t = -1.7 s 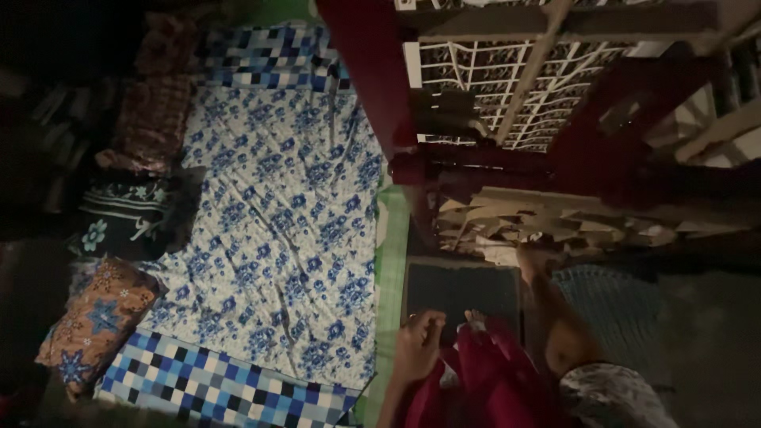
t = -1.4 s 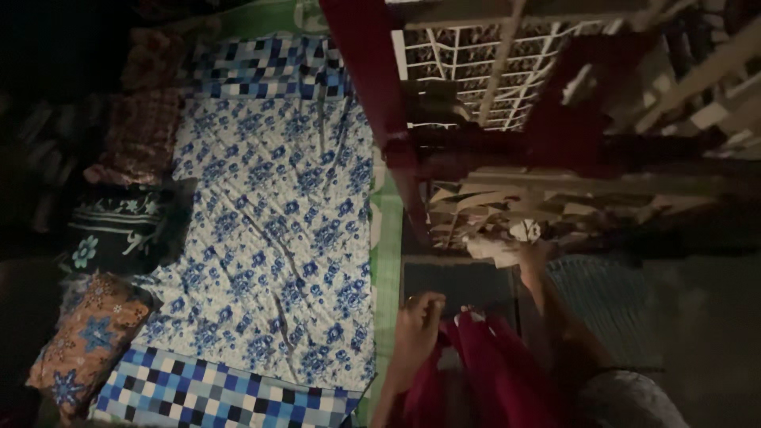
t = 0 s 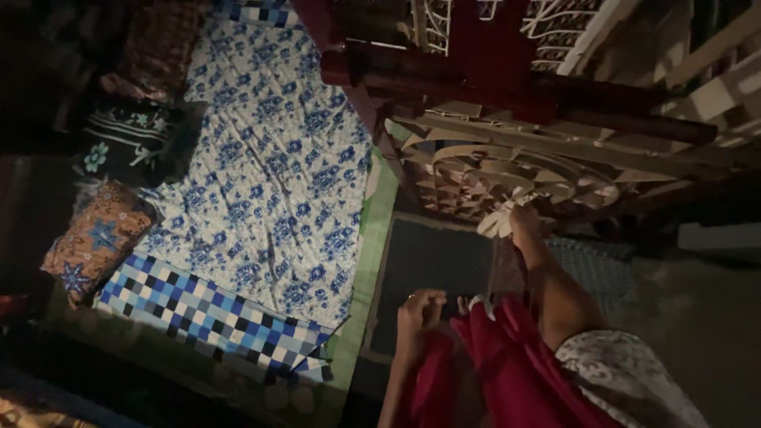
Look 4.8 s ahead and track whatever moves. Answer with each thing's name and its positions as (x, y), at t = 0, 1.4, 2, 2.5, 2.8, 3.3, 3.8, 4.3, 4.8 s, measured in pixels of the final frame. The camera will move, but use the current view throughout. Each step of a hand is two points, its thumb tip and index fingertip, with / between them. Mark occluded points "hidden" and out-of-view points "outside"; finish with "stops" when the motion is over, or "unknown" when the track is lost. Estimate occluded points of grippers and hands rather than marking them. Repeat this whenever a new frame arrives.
white cleaning cloth: (504, 218) (499, 230) (541, 206) (515, 227) (561, 236) (511, 224) (476, 196) (478, 217) (465, 214)
left hand: (437, 297)/(440, 294) (430, 315)/(434, 303) (436, 308)/(441, 301) (442, 313)/(446, 308) (442, 305)/(446, 304) (450, 310)/(453, 303) (428, 303)/(432, 300) (419, 303)/(424, 301) (416, 315)/(419, 314)
right hand: (515, 199)/(519, 200) (516, 209)/(521, 207) (535, 202)/(551, 203) (528, 206)/(539, 208) (580, 220)/(590, 224) (530, 209)/(534, 214) (492, 189)/(494, 194) (482, 205)/(486, 202) (460, 209)/(471, 202)

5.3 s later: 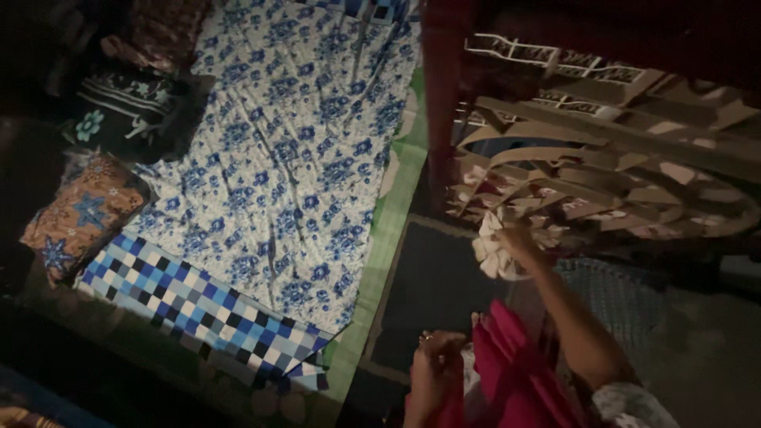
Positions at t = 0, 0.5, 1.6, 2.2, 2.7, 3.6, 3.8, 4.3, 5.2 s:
white cleaning cloth: (496, 245) (470, 234) (455, 276) (546, 138) (484, 135) (479, 119) (484, 118) (475, 126) (533, 63)
left hand: (451, 349)/(459, 336) (434, 352)/(436, 340) (423, 339)/(427, 332) (442, 318)/(445, 312) (471, 314)/(475, 308) (400, 165)/(402, 156) (414, 121)/(398, 90) (445, 81)/(449, 60) (445, 74)/(452, 30)
right hand: (492, 225)/(497, 218) (467, 210)/(489, 182) (455, 264)/(460, 251) (572, 136)/(580, 140) (493, 149)/(502, 144) (476, 106)/(487, 107) (474, 113)/(485, 114) (476, 111)/(486, 112) (498, 77)/(513, 78)

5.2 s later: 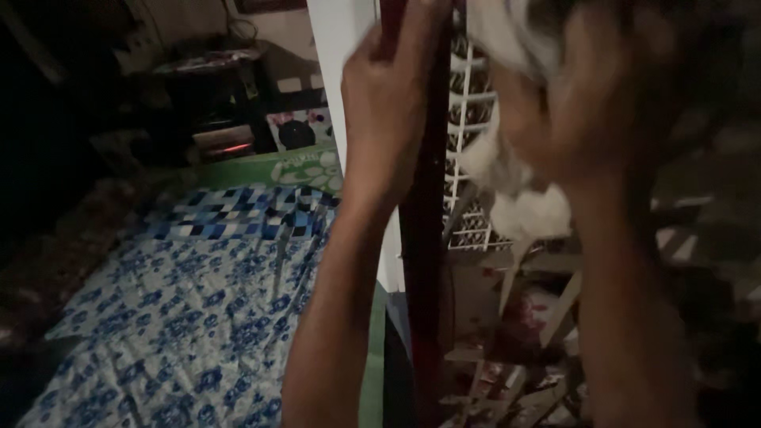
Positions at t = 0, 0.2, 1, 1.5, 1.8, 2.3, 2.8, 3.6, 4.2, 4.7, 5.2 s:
white cleaning cloth: (523, 119) (530, 76) (532, 43) (485, 139) (507, 127) (622, 70) (514, 133) (666, 95) (496, 200) outside outside
left hand: (425, 39)/(411, 53) (432, 10)/(433, 37) (446, 131)/(450, 138) (445, 138)/(450, 134) (453, 137)/(459, 145) (453, 133)/(459, 144) (455, 129)/(447, 131) (444, 122)/(444, 129) (449, 120)/(446, 129) (450, 124)/(457, 129) (442, 122)/(453, 126)
right hand: (482, 152)/(501, 152) (495, 100)/(521, 102) (509, 51)/(531, 49) (473, 166)/(494, 127) (523, 141)/(534, 107) (600, 93)/(662, 42) (520, 173)/(529, 147) (696, 115)/(688, 99) (504, 197)/(507, 210) outside outside

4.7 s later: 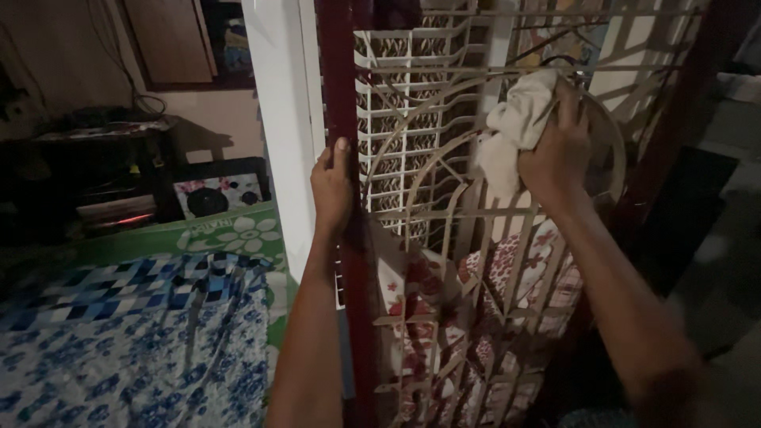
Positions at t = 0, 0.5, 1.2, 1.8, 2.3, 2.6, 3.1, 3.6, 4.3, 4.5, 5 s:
white cleaning cloth: (518, 128) (589, 203) (467, 178) (503, 187) (484, 185) (435, 206) (471, 217) (480, 227) (541, 217) (568, 228) (609, 205)
left hand: (340, 141)/(347, 149) (334, 140)/(344, 147) (330, 138)/(345, 146) (335, 137)/(344, 143) (332, 141)/(343, 152) (334, 141)/(344, 153) (331, 141)/(342, 148) (331, 137)/(342, 142) (330, 138)/(343, 149) stops
right hand: (525, 128)/(539, 97) (579, 209)/(585, 186) (480, 183)/(466, 174) (519, 167)/(512, 155) (466, 209)/(465, 192) (429, 227)/(423, 220) (449, 219)/(464, 197) (486, 224)/(481, 208) (556, 219)/(554, 202) (595, 205)/(588, 198) (582, 216)/(592, 206)

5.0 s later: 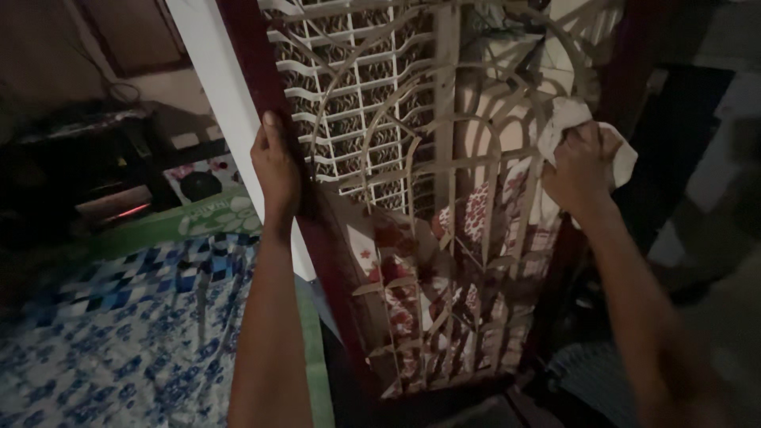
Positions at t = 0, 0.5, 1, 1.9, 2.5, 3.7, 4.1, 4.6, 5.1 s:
white cleaning cloth: (579, 149) (556, 187) (538, 243) (534, 261) (504, 255) (496, 231) (500, 210) (498, 239) (531, 243)
left hand: (268, 115)/(290, 136) (269, 120)/(289, 147) (266, 120)/(288, 141) (263, 120)/(286, 139) (262, 117)/(287, 131) (256, 118)/(281, 140) (254, 124)/(282, 127) (284, 202)/(267, 189) (349, 315)/(339, 302)
right hand: (552, 164)/(563, 151) (537, 188)/(547, 182) (518, 236)/(525, 245) (515, 264)/(530, 282) (482, 258)/(485, 253) (470, 217)/(480, 206) (475, 199)/(477, 190) (479, 233)/(481, 227) (490, 228)/(496, 218)

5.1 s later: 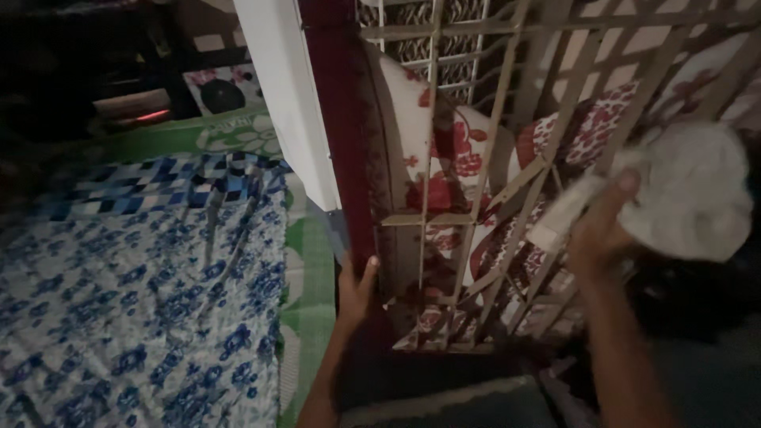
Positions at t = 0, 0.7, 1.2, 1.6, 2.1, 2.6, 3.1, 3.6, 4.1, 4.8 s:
white cleaning cloth: (672, 193) (544, 209) (533, 244) (532, 223) (494, 211) (447, 210) (432, 261) (382, 217) (388, 175) (387, 334)
left hand: (374, 259)/(362, 242) (375, 285)/(366, 269) (379, 289)/(359, 270) (376, 289)/(358, 270) (379, 291)/(358, 274) (382, 298)/(361, 278) (379, 295)/(361, 277) (376, 307)/(365, 286) (327, 295)/(358, 285) (340, 307)/(359, 308)
right hand: (605, 165)/(614, 152) (521, 207)/(548, 189) (513, 245)/(544, 222) (497, 228)/(547, 196) (457, 240)/(482, 200) (413, 252)/(418, 229) (414, 264)/(415, 242) (363, 275)/(368, 244) (365, 304)/(342, 283) (376, 358)/(362, 324)

